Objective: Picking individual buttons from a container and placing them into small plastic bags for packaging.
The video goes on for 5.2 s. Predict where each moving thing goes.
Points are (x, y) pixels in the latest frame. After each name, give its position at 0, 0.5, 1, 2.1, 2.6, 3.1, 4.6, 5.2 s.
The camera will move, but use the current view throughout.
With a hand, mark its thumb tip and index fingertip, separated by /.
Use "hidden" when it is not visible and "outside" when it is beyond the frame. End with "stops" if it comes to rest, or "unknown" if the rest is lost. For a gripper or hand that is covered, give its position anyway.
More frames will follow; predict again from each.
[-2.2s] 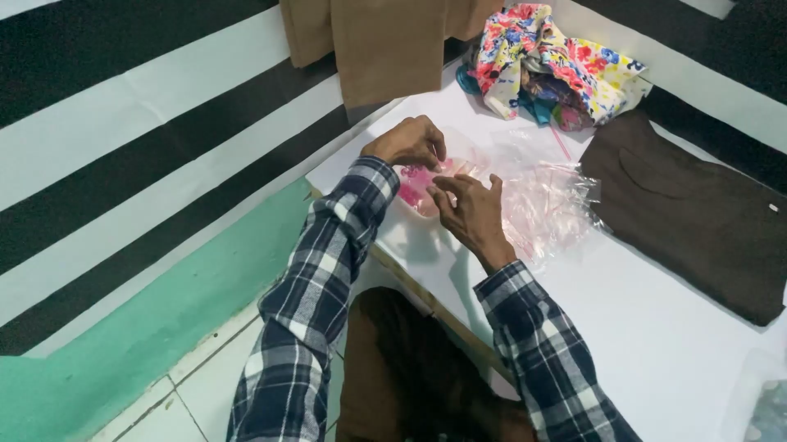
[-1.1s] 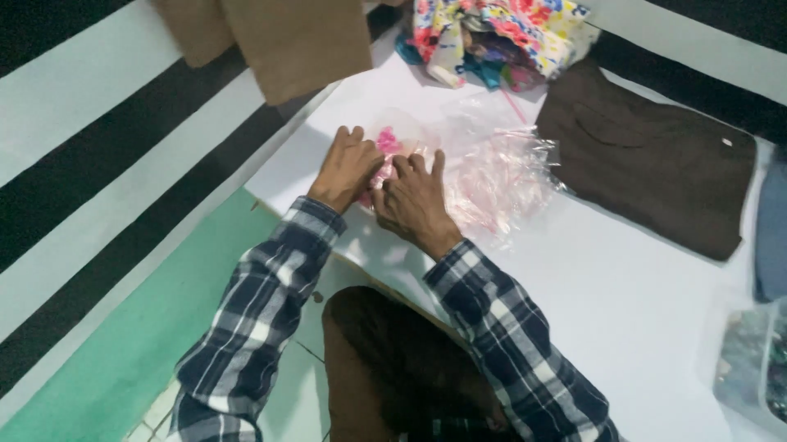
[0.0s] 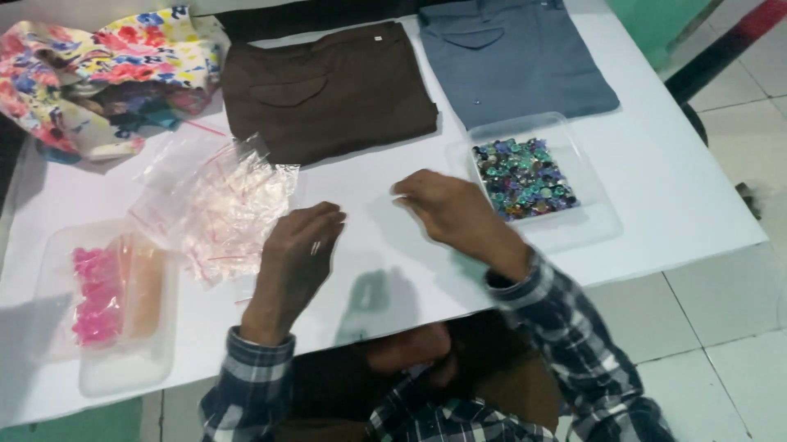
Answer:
left hand: (340, 226)/(347, 218) (498, 170)/(510, 169) (514, 166)/(520, 150) (509, 152)/(511, 147) (502, 153)/(506, 147) (499, 156)/(505, 149) (496, 160)/(503, 156) (497, 160)/(502, 158)
right hand: (402, 203)/(393, 192) (523, 182)/(516, 181) (540, 146)/(527, 131) (560, 155)/(541, 155) (537, 160)/(521, 157) (534, 155)/(526, 150) (541, 147)/(528, 144) (537, 158)/(531, 155)

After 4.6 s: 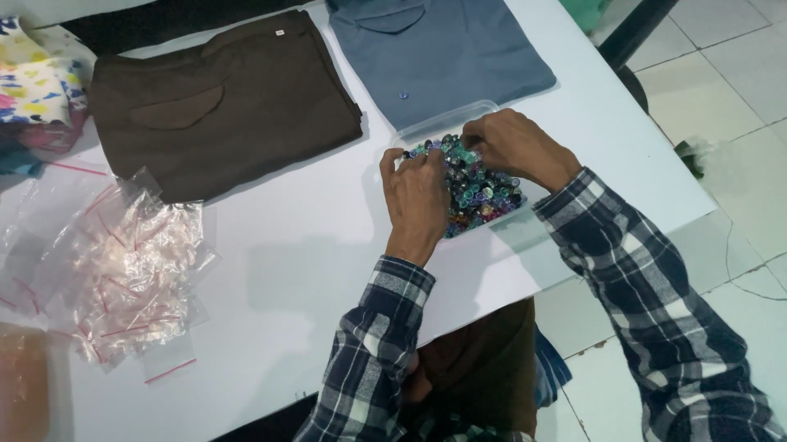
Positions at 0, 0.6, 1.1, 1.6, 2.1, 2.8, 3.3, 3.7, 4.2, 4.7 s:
first few pink buttons: hidden hidden (468, 154) (409, 191) (304, 239) stops
left hand: (432, 172)/(439, 167) (434, 171)/(439, 168) (456, 162)/(457, 150) (405, 194)/(410, 186) (302, 245)/(299, 238) (333, 234)/(325, 222) (439, 204)/(462, 183) (439, 198)/(462, 189) stops
right hand: (481, 149)/(468, 145) (479, 162)/(472, 158) (469, 153)/(457, 140) (412, 191)/(397, 171) (313, 243)/(300, 240) (400, 225)/(386, 211) (491, 172)/(488, 169) (508, 175)/(488, 177) (512, 162)/(491, 165) (512, 178)/(505, 181)

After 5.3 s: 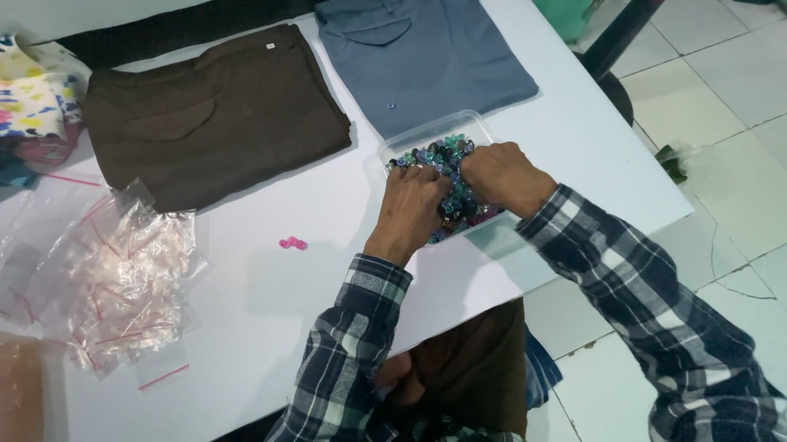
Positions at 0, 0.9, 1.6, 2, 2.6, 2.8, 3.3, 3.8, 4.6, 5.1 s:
pink button: hidden hidden hidden (317, 264) (287, 258) (289, 260) (290, 252) stops
pink button: hidden (461, 176) (450, 171) (327, 257) (307, 253) (306, 255) (306, 248) stops
left hand: (427, 202)/(449, 191) (449, 187)/(464, 175) (445, 183)/(453, 169) (313, 273)/(310, 267) (284, 271)/(280, 263) (286, 270)/(281, 258) (420, 223)/(431, 211) (441, 218)/(447, 202) (431, 215)/(442, 207) (421, 193)/(436, 180)
right hand: (482, 182)/(476, 181) (467, 183)/(456, 179) (449, 178)/(448, 166) (323, 260)/(323, 248) (300, 265)/(303, 245) (300, 264)/(299, 244) (484, 192)/(456, 190) (490, 172)/(465, 173) (478, 196)/(479, 187) (469, 184)/(471, 188)

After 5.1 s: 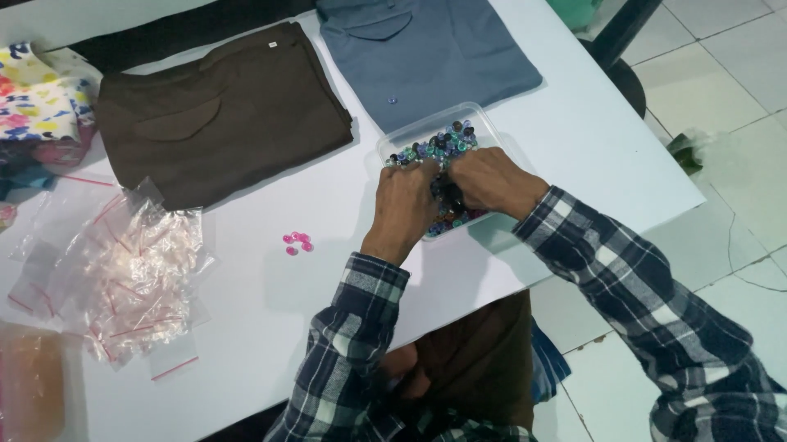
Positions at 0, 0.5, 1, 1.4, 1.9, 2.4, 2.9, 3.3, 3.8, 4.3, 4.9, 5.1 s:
left hand: (419, 190)/(434, 177) (418, 182)/(432, 167) (435, 182)/(437, 165) (437, 181)/(446, 170) (438, 182)/(442, 171) (442, 186)/(440, 172) (445, 185)/(441, 164) (440, 184)/(439, 165) (437, 186)/(438, 167) (446, 183)/(447, 165) (439, 182)/(445, 174) (440, 177)/(444, 168)
right hand: (468, 181)/(470, 185) (470, 183)/(469, 182) (459, 165)/(452, 164) (462, 171)/(455, 178) (484, 181)/(486, 182) (455, 163)/(449, 158) (449, 169)/(439, 168) (480, 169)/(465, 165) (471, 177)/(470, 173) (447, 172)/(439, 176) (467, 176)/(453, 179) (482, 200)/(462, 208)

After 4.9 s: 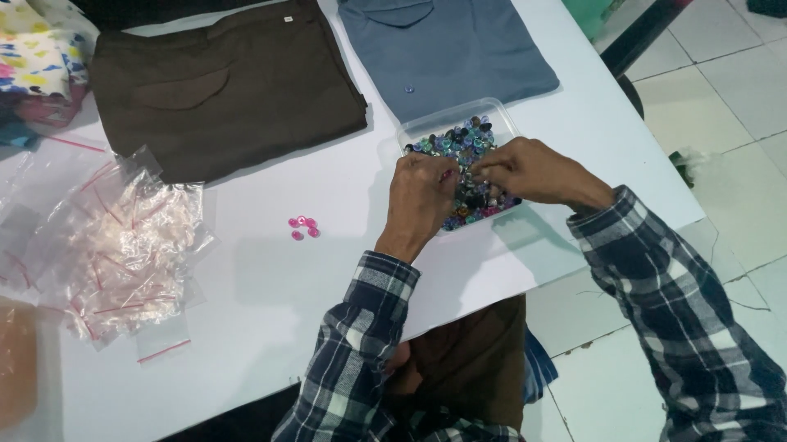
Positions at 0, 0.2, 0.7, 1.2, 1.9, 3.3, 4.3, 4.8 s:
small handful of pink buttons: (444, 177) hidden hidden hidden hidden hidden (460, 174) hidden
left hand: (452, 177)/(459, 169) (455, 172)/(459, 163) (454, 173)/(459, 164) (450, 176)/(457, 166) (452, 179)/(458, 170) (452, 195)/(461, 190) (459, 177)/(470, 167) (442, 190)/(456, 181)
right hand: (485, 173)/(469, 175) (495, 199)/(473, 205) (507, 196)/(483, 207) (489, 187)/(479, 179) (506, 201)/(495, 206) (488, 202)/(484, 195) (479, 179)/(460, 153) (487, 185)/(472, 179)

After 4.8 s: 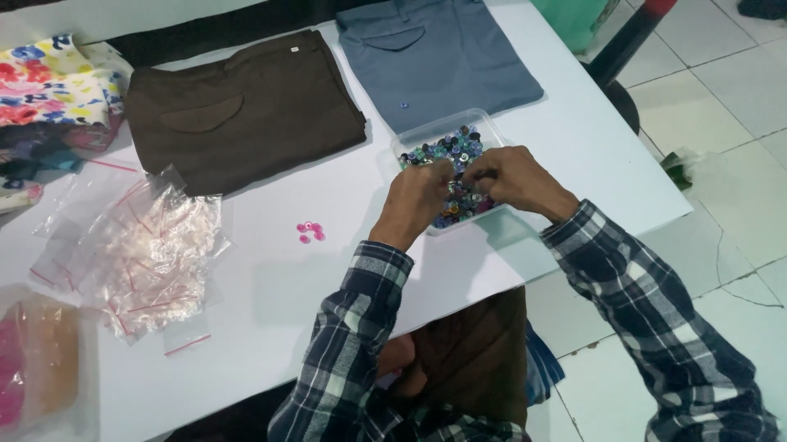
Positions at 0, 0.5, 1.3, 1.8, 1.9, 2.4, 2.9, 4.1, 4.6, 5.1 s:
small handful of pink buttons: hidden hidden (439, 175) (338, 246) (326, 255) (305, 243) (308, 241) (305, 244) (307, 241) (308, 239)
left hand: (438, 189)/(451, 181) (441, 191)/(451, 177) (440, 183)/(439, 165) (323, 262)/(316, 258) (298, 274)/(290, 270) (307, 249)/(297, 236) (308, 251)/(296, 235) (306, 250)/(295, 222) stops
right hand: (479, 183)/(465, 178) (471, 185)/(454, 179) (443, 181)/(436, 165) (340, 252)/(335, 238) (328, 260)/(323, 247) (310, 250)/(305, 234) (319, 249)/(315, 220) (303, 251)/(306, 223) (304, 247)/(307, 220) (322, 216)/(314, 213)

